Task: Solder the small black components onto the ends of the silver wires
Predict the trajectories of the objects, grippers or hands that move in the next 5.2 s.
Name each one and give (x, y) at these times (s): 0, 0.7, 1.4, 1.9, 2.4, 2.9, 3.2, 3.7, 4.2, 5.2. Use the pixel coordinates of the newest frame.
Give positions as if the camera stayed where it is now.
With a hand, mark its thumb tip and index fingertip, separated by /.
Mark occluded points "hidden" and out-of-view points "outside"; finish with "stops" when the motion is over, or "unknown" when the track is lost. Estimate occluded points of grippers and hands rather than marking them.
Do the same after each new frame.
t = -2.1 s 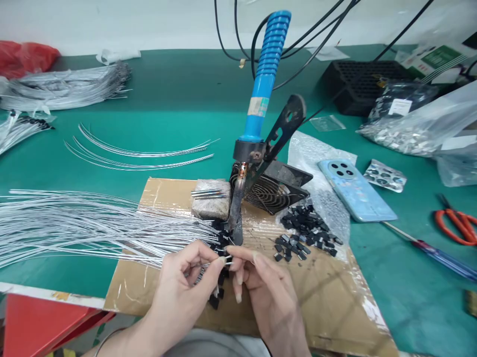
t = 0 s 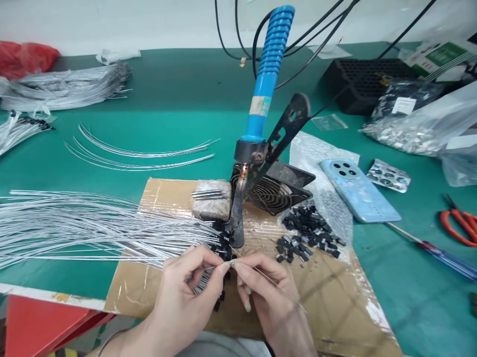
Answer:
silver wire pair: (133, 260) (134, 263) (135, 259) (134, 256) (139, 252) (141, 250) (141, 250) (138, 244) (136, 236) (137, 233)
small black component: hidden hidden (282, 258) (276, 257) (238, 257) (236, 257) (236, 257) (232, 248) (230, 237) (231, 232)
thin solder wire: (268, 278) (266, 284) (313, 301) (311, 288) (282, 282) (281, 283) (282, 283) (279, 283) (275, 285) (276, 277)
left hand: (221, 262)/(223, 281) (222, 259)/(224, 279) (220, 255)/(222, 263) (218, 255)/(219, 264) (232, 255)/(230, 264) (232, 255)/(232, 268) (229, 255)/(231, 267) (227, 247)/(228, 258) (224, 237)/(226, 246) (224, 232)/(228, 240)
right hand: (240, 265)/(234, 273) (239, 266)/(233, 267) (282, 260)/(284, 255) (274, 265)/(278, 258) (244, 253)/(241, 251) (239, 252)/(235, 248) (240, 252)/(235, 249) (271, 257)/(266, 245) (258, 256)/(251, 270) (252, 244)/(258, 269)

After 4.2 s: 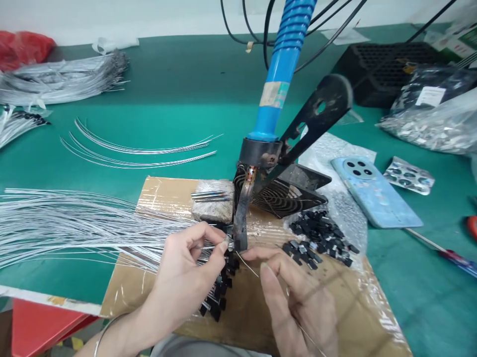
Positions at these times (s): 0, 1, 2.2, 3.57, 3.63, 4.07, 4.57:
right hand: (263, 266)/(255, 281) (257, 253)/(263, 281) (256, 252)/(261, 278) (250, 258)/(257, 276) stops

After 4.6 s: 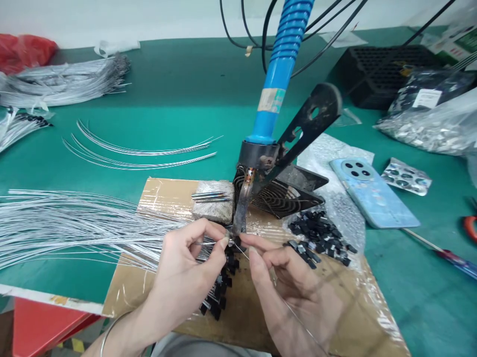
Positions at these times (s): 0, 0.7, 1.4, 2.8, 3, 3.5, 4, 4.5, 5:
silver wire pair: (130, 243) (129, 242) (128, 243) (129, 242) (129, 242) (128, 243) (114, 229) hidden hidden
silver wire pair: hidden hidden hidden hidden hidden hidden hidden (147, 164) (142, 147)
small black component: (235, 241) (235, 241) (235, 242) (234, 241) (234, 242) (233, 243) (211, 238) hidden hidden
left hand: (224, 240)/(229, 250) (225, 241)/(228, 249) (224, 242)/(228, 250) (223, 242)/(227, 252) (224, 241)/(227, 251) (225, 242)/(227, 252) (197, 242)/(207, 245) (184, 169)/(183, 160) (151, 141)/(152, 146)
right hand: (249, 256)/(257, 277) (247, 257)/(252, 276) (246, 255)/(252, 272) (244, 257)/(249, 271) (244, 257)/(247, 269) (245, 256)/(249, 272) (426, 269)/(356, 249) (389, 268)/(340, 260) unknown

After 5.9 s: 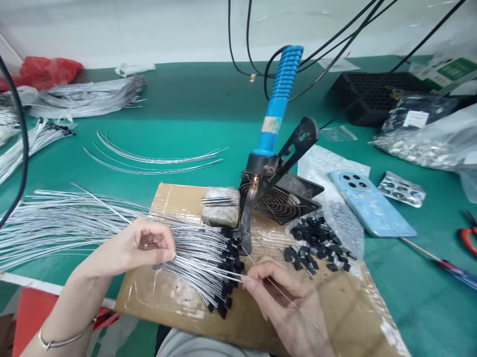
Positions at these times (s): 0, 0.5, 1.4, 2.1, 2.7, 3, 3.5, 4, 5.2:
silver wire pair: (155, 245) (148, 237) (150, 249) (149, 250) (149, 251) (150, 251) (149, 253) (148, 255) (149, 257)
thin solder wire: (283, 293) (280, 299) (279, 291) (277, 287) (281, 283) (279, 285) (276, 284) (276, 287) (281, 280)
left hand: (175, 257)/(166, 264) (221, 276)/(227, 261) (237, 262)/(229, 277) (235, 262)/(228, 276) (233, 264)/(227, 281) (233, 262)/(231, 277) (232, 256)/(229, 272) (231, 256)/(229, 271) (230, 264)/(231, 278)
right hand: (243, 274)/(250, 293) (244, 276)/(246, 292) (248, 267)/(237, 262) (246, 268)/(240, 266) (249, 266)/(242, 270) (251, 265)/(243, 267) (253, 260)/(241, 257) (243, 266)/(239, 261) (247, 266)/(243, 277)

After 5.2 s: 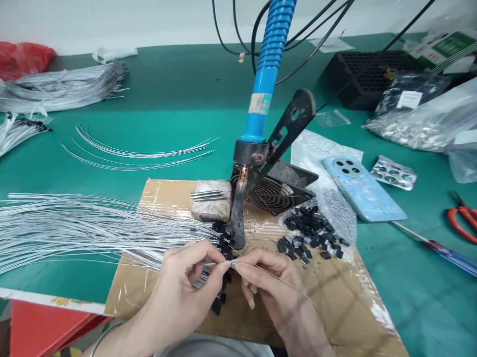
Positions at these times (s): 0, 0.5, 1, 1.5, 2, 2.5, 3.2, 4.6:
silver wire pair: (133, 262) (134, 261) (134, 259) (131, 258) (134, 254) (133, 253) (139, 251) (138, 245)
small black component: hidden hidden (284, 245) (282, 244) (268, 251) (268, 245) (237, 256) (233, 248)
thin solder wire: (273, 276) (270, 281) (322, 285) (319, 299) (312, 296) (312, 291) (285, 282) (278, 283)
left hand: (221, 261)/(223, 276) (222, 255)/(223, 272) (217, 252)/(219, 256) (216, 252)/(218, 259) (216, 250)/(217, 258) (217, 249)/(218, 258) (228, 254)/(228, 266) (228, 246)/(228, 256)
right hand: (239, 263)/(235, 274) (239, 259)/(231, 262) (297, 252)/(283, 250) (282, 250)/(285, 253) (272, 254)/(274, 255) (272, 256)/(268, 247) (241, 252)/(238, 249) (268, 257)/(260, 243)

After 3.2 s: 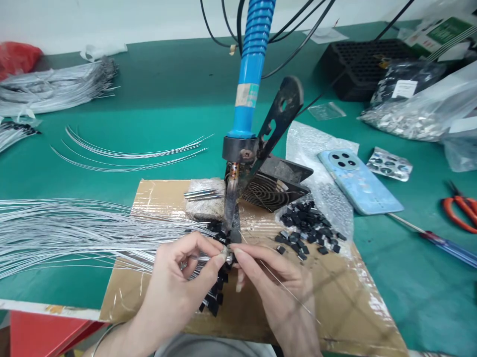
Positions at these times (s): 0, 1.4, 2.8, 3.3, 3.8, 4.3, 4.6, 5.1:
silver wire pair: (130, 257) (128, 250) (127, 240) (125, 241) stops
small black component: (232, 257) (228, 248) (228, 234) stops
left hand: (222, 255)/(223, 268) (222, 247)/(223, 258) (221, 233)/(223, 241) stops
right hand: (236, 252)/(232, 250) (264, 256)/(255, 242) (246, 248)/(254, 272) (245, 247)/(253, 271) (245, 246)/(252, 271) stops

